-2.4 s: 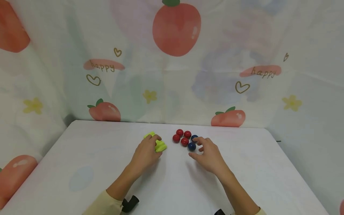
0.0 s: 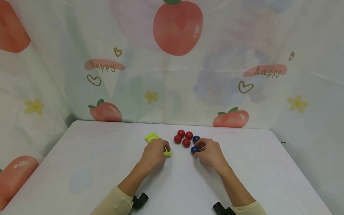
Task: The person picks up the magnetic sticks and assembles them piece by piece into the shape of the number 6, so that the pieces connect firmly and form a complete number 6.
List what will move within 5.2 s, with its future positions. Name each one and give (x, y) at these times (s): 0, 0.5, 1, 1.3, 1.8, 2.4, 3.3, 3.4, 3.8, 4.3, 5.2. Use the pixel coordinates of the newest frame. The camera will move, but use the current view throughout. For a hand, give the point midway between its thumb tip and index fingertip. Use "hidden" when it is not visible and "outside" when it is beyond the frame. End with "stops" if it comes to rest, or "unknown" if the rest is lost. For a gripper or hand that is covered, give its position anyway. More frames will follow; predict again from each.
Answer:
yellow-green magnetic stick: (167, 154) (172, 157) (179, 158) stops
blue magnetic ball: (195, 150) (192, 155) (191, 158) stops
left hand: (173, 154) (180, 157) (186, 158) (186, 158) (188, 158) (188, 158) (186, 154) (184, 150) (184, 139) stops
right hand: (201, 150) (198, 154) (197, 157) stops

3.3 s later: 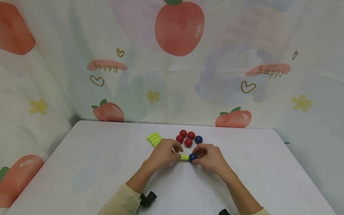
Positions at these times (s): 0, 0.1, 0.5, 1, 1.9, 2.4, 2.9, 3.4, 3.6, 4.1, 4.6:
red magnetic ball: (180, 139) (180, 139) (180, 139) (180, 140) (179, 141) (173, 147) (167, 153) (169, 157) stops
left hand: (187, 154) (186, 149) (186, 139) (188, 138) (187, 141) (181, 146) (175, 151) (177, 156) stops

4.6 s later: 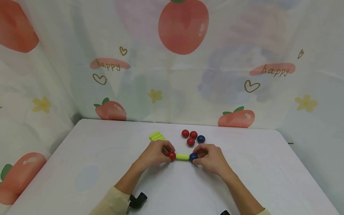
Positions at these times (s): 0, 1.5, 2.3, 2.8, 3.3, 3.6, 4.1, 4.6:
yellow-green magnetic stick: hidden (166, 145) (164, 147) (161, 154) (167, 165) (169, 169) stops
left hand: (180, 155) (173, 145) (171, 147) (169, 154) (175, 161) (177, 165) stops

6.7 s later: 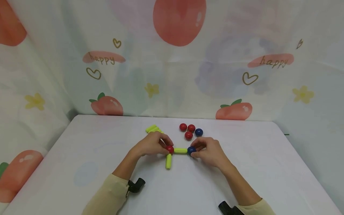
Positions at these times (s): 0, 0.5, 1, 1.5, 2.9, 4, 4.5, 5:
red magnetic ball: (189, 136) (189, 136) (189, 136) (189, 135) (187, 144) (171, 171) stops
right hand: (197, 149) (197, 148) (199, 143) (196, 134) (192, 143) (176, 171) stops

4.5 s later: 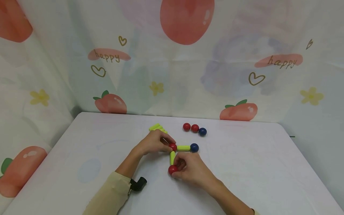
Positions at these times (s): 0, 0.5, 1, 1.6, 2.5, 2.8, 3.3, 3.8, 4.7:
left hand: (180, 146) (180, 146) (181, 147) (181, 147) (181, 147) (180, 147) (170, 135) (170, 134) (172, 140)
right hand: (179, 170) (179, 170) (179, 170) (199, 147) stops

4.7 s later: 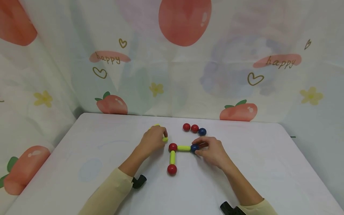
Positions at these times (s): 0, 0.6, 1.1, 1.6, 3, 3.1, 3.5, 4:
yellow-green magnetic stick: (164, 140) (161, 148) (164, 166) (168, 177) (170, 181) stops
left hand: (172, 140) (169, 148) (172, 163) (176, 173) (177, 178) (177, 177) (177, 177) (171, 160)

